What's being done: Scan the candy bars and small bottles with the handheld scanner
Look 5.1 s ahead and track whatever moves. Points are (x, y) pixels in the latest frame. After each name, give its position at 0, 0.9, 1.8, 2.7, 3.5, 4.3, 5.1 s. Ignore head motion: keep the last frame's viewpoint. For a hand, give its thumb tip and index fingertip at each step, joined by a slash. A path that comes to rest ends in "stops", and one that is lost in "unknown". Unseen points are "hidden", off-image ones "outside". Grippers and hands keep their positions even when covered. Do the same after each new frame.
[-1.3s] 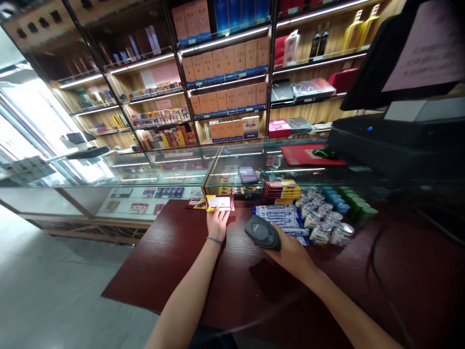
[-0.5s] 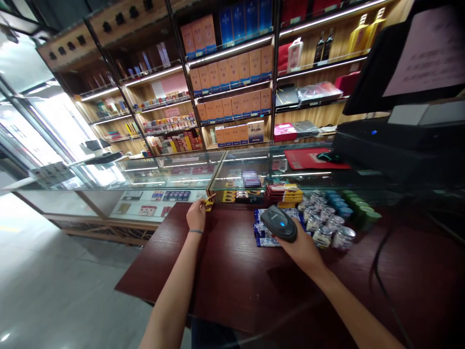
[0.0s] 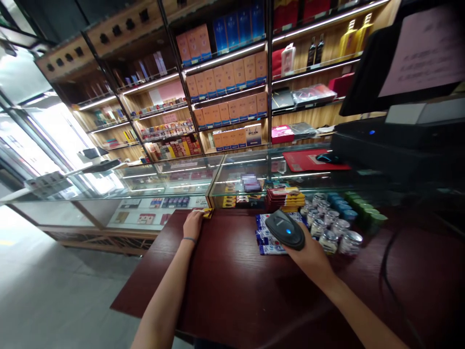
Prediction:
dark gray handheld barcode scanner: (285, 230) (307, 220) (352, 206) (266, 241) (273, 237) (276, 237) (279, 235)
red and yellow candy bar: (286, 190) (286, 190) (289, 193) (224, 213) (211, 205) (202, 211) (202, 209)
left hand: (203, 216)/(206, 214) (215, 213)/(215, 204) (291, 202)/(299, 199) (225, 217)/(221, 215) (212, 211)/(211, 210) (202, 216)/(204, 216) (205, 216)/(206, 210)
right hand: (283, 240)/(287, 226) (300, 229)/(307, 214) (340, 215)/(352, 205) (271, 254)/(270, 235) (275, 249)/(275, 235) (277, 248)/(277, 233) (280, 245)/(281, 231)

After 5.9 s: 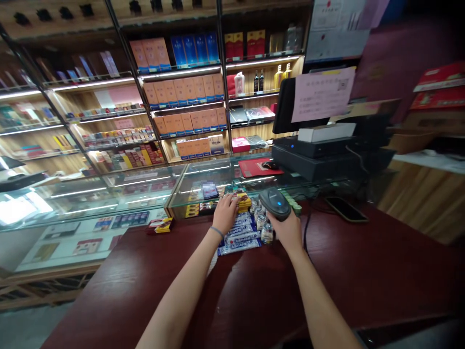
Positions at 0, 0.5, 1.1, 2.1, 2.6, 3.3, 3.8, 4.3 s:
dark gray handheld barcode scanner: (275, 204) (277, 202) (249, 216) (222, 243) (226, 239) (228, 239) (229, 238) (237, 225)
red and yellow candy bar: (237, 196) (238, 199) (190, 220) (183, 222) (154, 211) (159, 222) (160, 221) hidden
left hand: (238, 208)/(240, 199) (243, 206)/(245, 203) (188, 223)/(184, 222) (180, 226)/(177, 226) (150, 219)/(150, 217) (160, 230)/(163, 225) (162, 231)/(163, 224) (171, 224)/(171, 215)
right hand: (268, 212)/(276, 202) (272, 210)/(278, 203) (246, 226)/(248, 219) (227, 255)/(223, 237) (229, 249)/(228, 237) (229, 249)/(228, 236) (229, 249)/(229, 236) (237, 236)/(238, 223)

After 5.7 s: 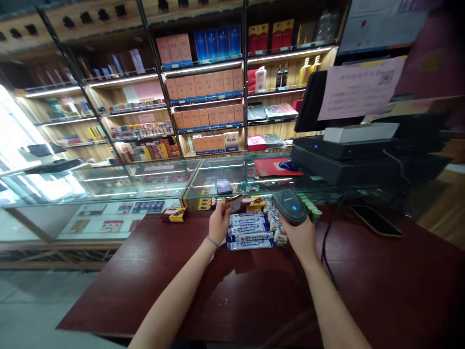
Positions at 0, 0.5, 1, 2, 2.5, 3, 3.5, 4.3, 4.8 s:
dark gray handheld barcode scanner: (289, 206) (252, 222) (234, 240) (243, 231) (245, 230) (243, 231) (251, 223) (290, 206) (282, 208)
red and yellow candy bar: (231, 200) (200, 215) (199, 215) (170, 203) (172, 211) stops
red and yellow candy bar: (253, 200) (253, 200) (253, 200) (253, 200) (253, 200) (253, 200) (253, 200) (250, 200) (218, 202)
left hand: (230, 209)/(229, 204) (200, 217)/(197, 217) (199, 217)/(197, 215) (166, 209)/(165, 204) (172, 219)/(177, 215) (175, 219)/(180, 211) (180, 217)/(184, 209) (253, 208)/(258, 202) (219, 208)/(215, 205)
right hand: (279, 214)/(287, 207) (249, 233)/(253, 219) (236, 251)/(236, 235) (243, 242)/(246, 228) (244, 239)/(247, 228) (243, 242)/(245, 230) (249, 234)/(253, 222) (282, 213)/(291, 204) (274, 216)/(284, 207)

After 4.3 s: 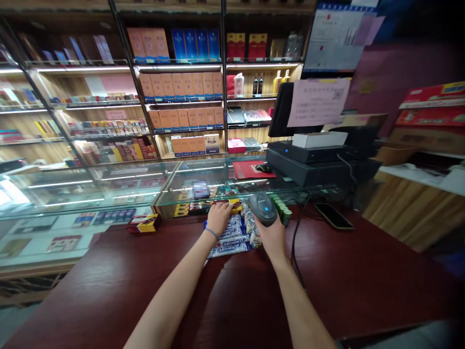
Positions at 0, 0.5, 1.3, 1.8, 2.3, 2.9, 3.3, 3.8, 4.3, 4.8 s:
dark gray handheld barcode scanner: (263, 208) (256, 211) (211, 243) (214, 238) (218, 236) (219, 236) (219, 237) (219, 236) (226, 228) (257, 209)
red and yellow candy bar: (227, 204) (193, 208) (175, 222) (172, 218) (138, 211) (142, 218) stops
left hand: (230, 211)/(234, 205) (193, 215)/(190, 211) (177, 225)/(175, 223) (172, 222)/(171, 222) (133, 220)/(136, 214) (140, 228)/(147, 222) (141, 229)/(148, 218) (142, 231)/(146, 217) (162, 222)/(166, 210) (226, 212)/(230, 202)
right hand: (256, 216)/(264, 207) (248, 220)/(258, 209) (214, 256)/(214, 242) (216, 252)/(217, 236) (220, 248)/(221, 233) (219, 246)/(222, 234) (219, 247)/(222, 234) (219, 247)/(222, 234) (225, 240)/(229, 225) (251, 219)/(257, 210)

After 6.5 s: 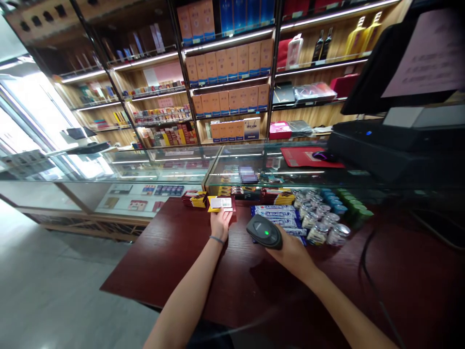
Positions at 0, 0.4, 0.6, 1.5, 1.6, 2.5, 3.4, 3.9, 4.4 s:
dark gray handheld barcode scanner: (264, 232) (268, 228) (271, 226) (275, 224) (275, 225) (316, 205) (345, 204) (310, 209) (264, 233)
red and yellow candy bar: (222, 204) (221, 199) (215, 195) (195, 194) stops
red and yellow candy bar: (280, 195) (280, 195) (280, 195) (280, 195) (280, 195) (280, 195) (279, 193) (220, 200) (216, 202)
left hand: (224, 206)/(220, 202) (221, 203)/(219, 204) (214, 199)/(214, 199) (193, 202)/(199, 195) (194, 202)/(199, 195) (244, 191)/(247, 179) (273, 198)/(282, 193) (223, 204)/(219, 206) (219, 206)/(215, 203)
right hand: (269, 246)/(266, 227) (270, 241)/(270, 225) (272, 239)/(272, 223) (274, 237)/(276, 223) (274, 237)/(276, 223) (310, 216)/(315, 204) (333, 211)/(337, 205) (301, 219)/(306, 208) (267, 247)/(264, 228)

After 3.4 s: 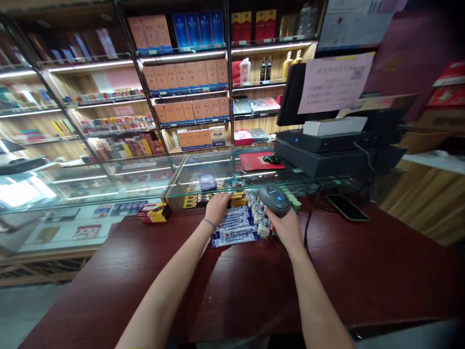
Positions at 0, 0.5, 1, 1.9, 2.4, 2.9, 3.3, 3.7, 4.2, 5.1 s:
dark gray handheld barcode scanner: (274, 200) (251, 208) (217, 238) (222, 231) (225, 230) (228, 226) (249, 209) (270, 201) (269, 201) (243, 215)
red and yellow candy bar: (232, 197) (178, 212) (175, 214) (146, 199) (153, 208) stops
red and yellow candy bar: hidden hidden (234, 199) (234, 199) (234, 199) (234, 199) (234, 199) (234, 199) (235, 198) (182, 215)
left hand: (227, 202)/(234, 197) (180, 216)/(178, 218) (178, 218)/(173, 216) (138, 210)/(140, 203) (148, 216)/(156, 209) (154, 209)/(157, 203) (188, 198)/(190, 189) (230, 202)/(234, 193) (237, 204)/(238, 203) (179, 216)/(177, 215)
right hand: (265, 207)/(270, 201) (243, 218)/(249, 207) (220, 250)/(217, 232) (224, 243)/(223, 227) (224, 240)/(226, 226) (226, 237)/(229, 224) (243, 220)/(247, 209) (262, 211)/(266, 203) (262, 210)/(266, 205) (238, 225)/(242, 213)

